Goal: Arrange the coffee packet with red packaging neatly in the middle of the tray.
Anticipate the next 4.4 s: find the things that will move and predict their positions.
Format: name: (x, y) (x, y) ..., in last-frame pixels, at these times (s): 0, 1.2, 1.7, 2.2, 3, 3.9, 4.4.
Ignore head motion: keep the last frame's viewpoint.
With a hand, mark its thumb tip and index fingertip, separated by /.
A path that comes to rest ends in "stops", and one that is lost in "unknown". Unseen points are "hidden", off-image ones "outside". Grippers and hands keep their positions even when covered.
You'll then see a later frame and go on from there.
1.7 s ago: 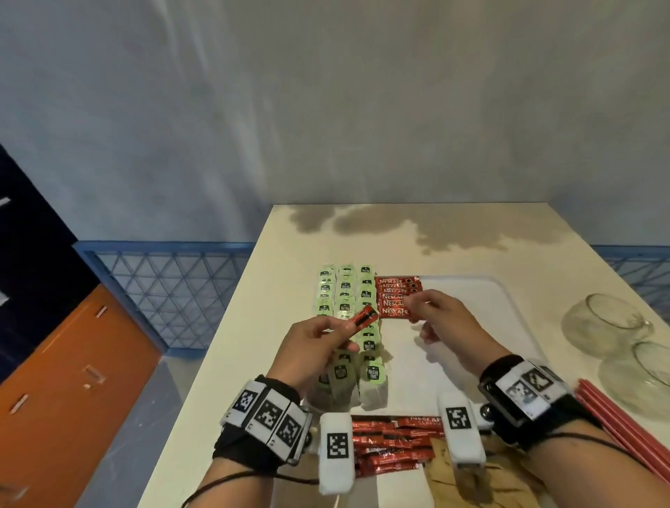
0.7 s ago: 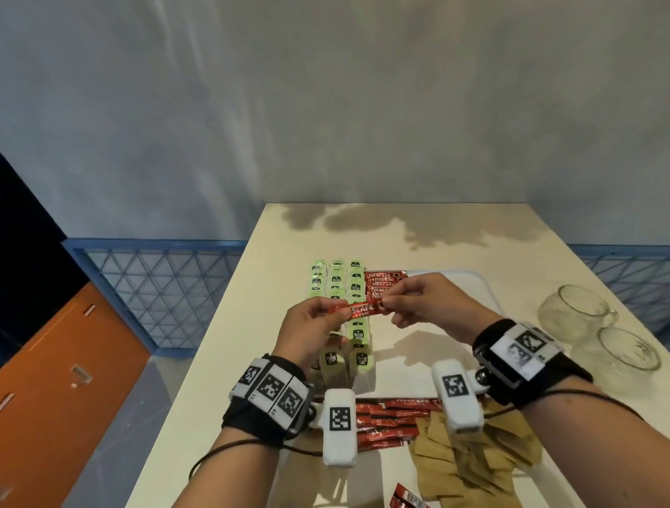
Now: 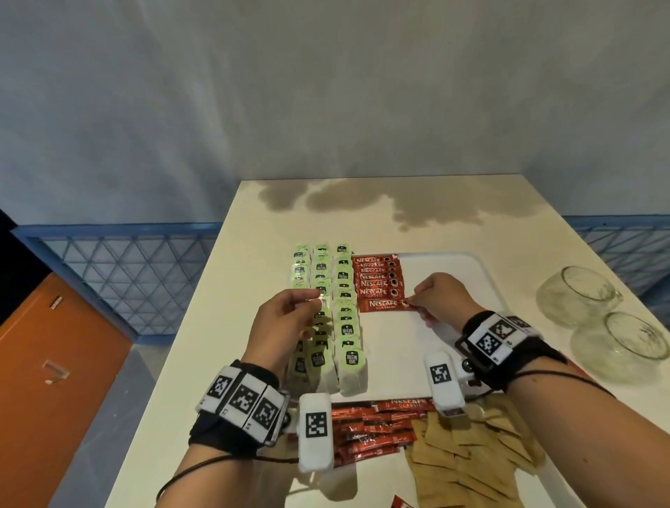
red Nescafe coffee packet: hidden hidden (360, 402) (364, 344) (366, 306) (387, 310) (382, 306)
red Nescafe coffee packet: hidden hidden hidden (310, 344) (311, 307) (300, 301) (342, 307)
red Nescafe coffee packet: hidden hidden hidden (322, 335) (323, 298) (311, 295) (321, 310)
left hand: (316, 302)/(319, 294) (336, 440)/(337, 420) (362, 427)/(361, 417) (346, 342)/(342, 357) (341, 307)/(342, 308) (312, 306)/(318, 309) (337, 310)/(330, 321)
right hand: (414, 304)/(420, 298) (379, 454)/(368, 427) (373, 414)/(370, 417) (375, 340)/(369, 341) (393, 294)/(394, 296) (407, 303)/(419, 299) (375, 285)/(371, 289)

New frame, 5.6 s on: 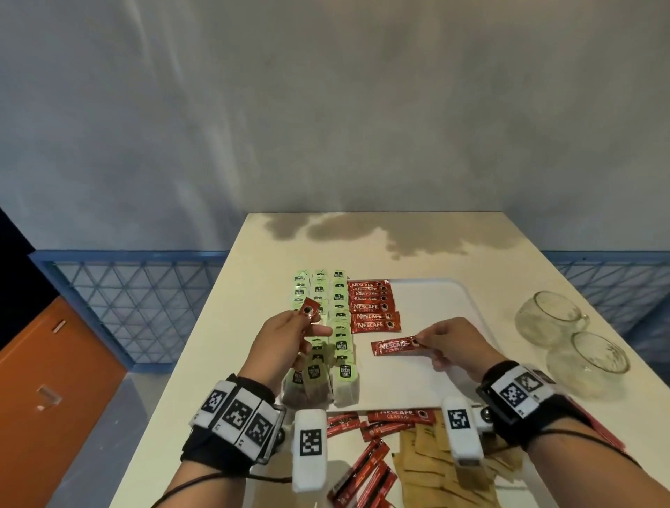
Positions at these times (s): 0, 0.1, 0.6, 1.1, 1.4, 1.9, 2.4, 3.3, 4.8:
red Nescafe coffee packet: (396, 346) (388, 347) (376, 332) stops
red Nescafe coffee packet: (309, 312) (312, 313) (314, 318) (344, 331) (348, 330) (402, 351) (377, 347) (377, 341) (377, 341)
red Nescafe coffee packet: hidden hidden hidden hidden hidden hidden hidden (384, 419) (360, 354)
red Nescafe coffee packet: hidden hidden hidden hidden hidden (335, 427) (335, 427) (339, 425) (332, 337)
left hand: (303, 319)/(317, 321) (308, 320)/(320, 320) (309, 320)/(314, 326) (344, 340)/(341, 338) (325, 342)/(325, 328) (286, 331)/(298, 321) (288, 331)/(301, 321) (332, 428)/(326, 419) (353, 355)/(339, 331)
right hand: (420, 340)/(420, 347) (410, 343)/(415, 342) (392, 325)/(405, 324) (359, 322)/(361, 325) (372, 322)/(374, 325) (430, 344)/(428, 349) (393, 342)/(402, 332) (395, 430)/(395, 419) (358, 364)/(361, 359)

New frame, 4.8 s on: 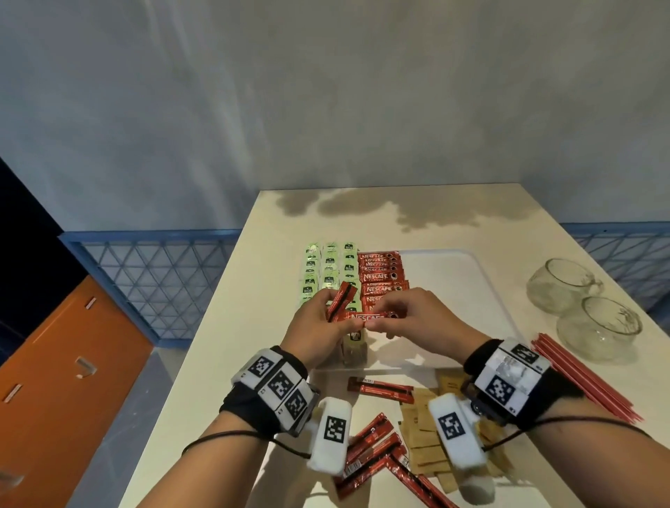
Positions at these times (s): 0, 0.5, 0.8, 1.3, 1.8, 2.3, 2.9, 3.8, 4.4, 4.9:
red Nescafe coffee packet: (368, 316) (404, 333) (388, 319) stops
red Nescafe coffee packet: (341, 301) (329, 288) (326, 289) (338, 298) (357, 311) (364, 308) (399, 337) (390, 326) stops
red Nescafe coffee packet: (381, 390) (381, 390) (381, 390) (381, 390) (381, 390) (381, 390) (381, 390) (375, 390) (377, 381) (369, 361)
red Nescafe coffee packet: (367, 436) (367, 436) (367, 436) (367, 436) (367, 436) (367, 436) (367, 436) (369, 441) (345, 397) (343, 352)
red Nescafe coffee packet: (371, 463) (371, 463) (371, 463) (371, 463) (371, 463) (371, 463) (371, 463) (373, 466) (347, 403) (332, 348)
left hand: (362, 317)/(349, 296) (327, 297)/(337, 300) (324, 296)/(333, 297) (330, 296)/(343, 308) (342, 312)/(344, 313) (350, 306)/(352, 305) (335, 304)/(342, 300) (388, 480)/(358, 420) (348, 406)/(336, 402) (367, 358)/(356, 366)
right hand: (367, 325)/(370, 320) (421, 327)/(422, 331) (404, 321)/(418, 316) (396, 283)/(410, 298) (370, 306)/(374, 308) (378, 304)/(379, 305) (417, 329)/(429, 325) (383, 405)/(390, 379) (390, 382)/(389, 386) (370, 358)/(376, 364)

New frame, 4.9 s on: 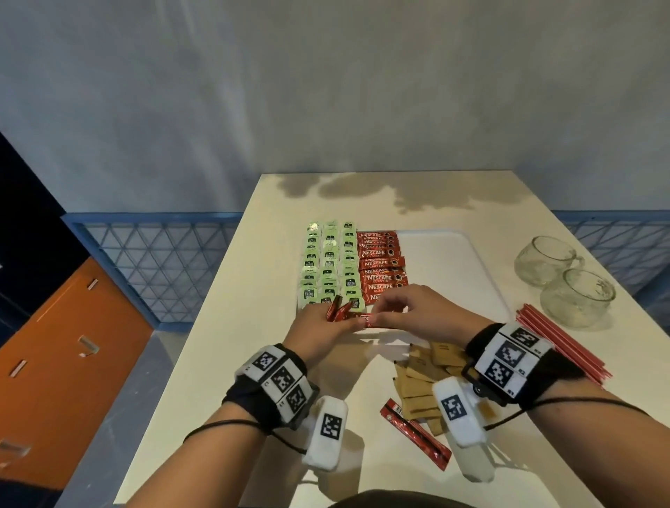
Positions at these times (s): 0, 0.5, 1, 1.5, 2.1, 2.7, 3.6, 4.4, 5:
red Nescafe coffee packet: (367, 320) (400, 295) (390, 304) hidden hidden (388, 302) stops
red Nescafe coffee packet: (344, 310) (338, 291) (332, 274) (361, 285) (365, 292) (375, 286) (388, 311) stops
red Nescafe coffee packet: (334, 308) (325, 293) (317, 280) (322, 278) (328, 275) (342, 276) (331, 278) (374, 292) (422, 322)
left hand: (366, 319)/(355, 325) (349, 272)/(352, 290) (336, 285)/(334, 287) (358, 297)/(345, 295) (356, 288)/(354, 281) (371, 282)/(365, 289) (327, 277)/(334, 284) (359, 296)/(359, 282) (360, 332)/(362, 325)
right hand: (369, 318)/(374, 323) (422, 290)/(423, 294) (408, 301)/(423, 293) (374, 264)/(373, 283) (368, 291)/(369, 289) (398, 283)/(395, 289) (405, 308)/(414, 303) (398, 286)/(398, 294) (438, 315)/(442, 317)

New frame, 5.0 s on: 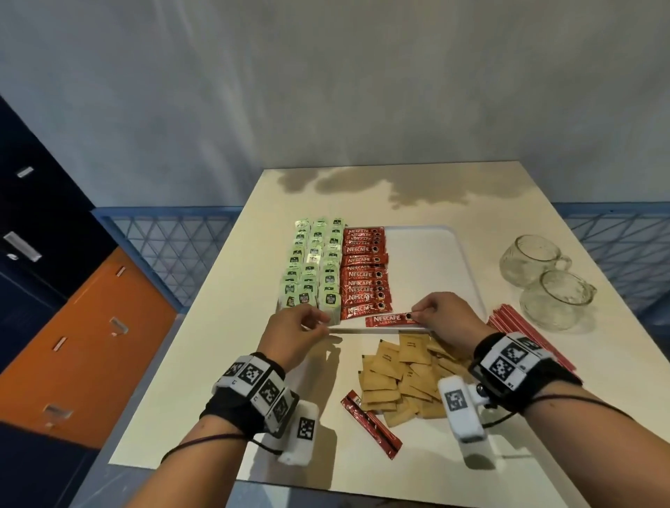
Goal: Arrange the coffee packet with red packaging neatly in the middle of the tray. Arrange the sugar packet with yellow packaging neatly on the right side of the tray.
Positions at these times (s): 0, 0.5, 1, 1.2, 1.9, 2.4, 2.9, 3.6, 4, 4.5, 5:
red Nescafe coffee packet: (393, 319) (368, 319) stops
red Nescafe coffee packet: (371, 424) (375, 426) (361, 426) (355, 415) (344, 309) (343, 293) (364, 314) stops
bunch of yellow sugar packets: hidden hidden hidden hidden hidden hidden hidden (364, 368) (364, 366) (354, 374) (346, 342)
left hand: (328, 328)/(330, 321) (356, 410)/(356, 386) (346, 411)/(346, 396) (334, 416)/(331, 403) (335, 326)/(331, 302) (336, 287)/(333, 294) (351, 296)/(352, 286) (354, 313)/(356, 301) (372, 342)/(365, 330) (363, 369)/(354, 344) (342, 338)/(340, 350)
right hand: (410, 313)/(413, 315) (387, 310)/(399, 309) (398, 321)/(400, 323) (395, 326)/(396, 327) (366, 308)/(355, 301) (348, 291)/(354, 293) (383, 308)/(385, 311) (378, 319)/(385, 309) (379, 354)/(372, 330) (385, 366)/(384, 338) (377, 353)/(369, 340)

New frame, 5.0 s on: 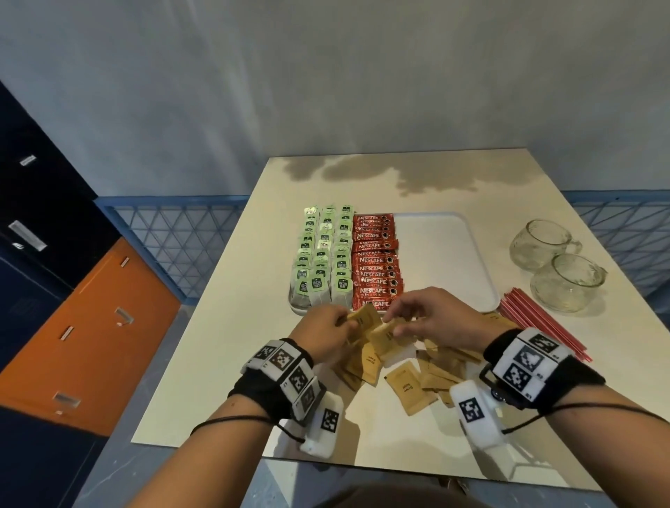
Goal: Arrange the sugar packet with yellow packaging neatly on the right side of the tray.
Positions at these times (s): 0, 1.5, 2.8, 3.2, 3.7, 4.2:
yellow sugar packet: (387, 337) (381, 340) (362, 303) (363, 266) (412, 223) (403, 220)
bunch of yellow sugar packets: (361, 324) (311, 326) (312, 311) (343, 266) (340, 242) (340, 231)
left hand: (357, 321)/(356, 331) (330, 331)/(327, 336) (338, 314)/(335, 323) (357, 258)/(361, 259) (352, 229)/(356, 231) (351, 227)/(357, 223)
right hand: (393, 333)/(385, 321) (373, 349)/(378, 338) (367, 298)/(366, 303) (369, 269)/(373, 274) (417, 230)/(419, 232) (407, 219)/(413, 226)

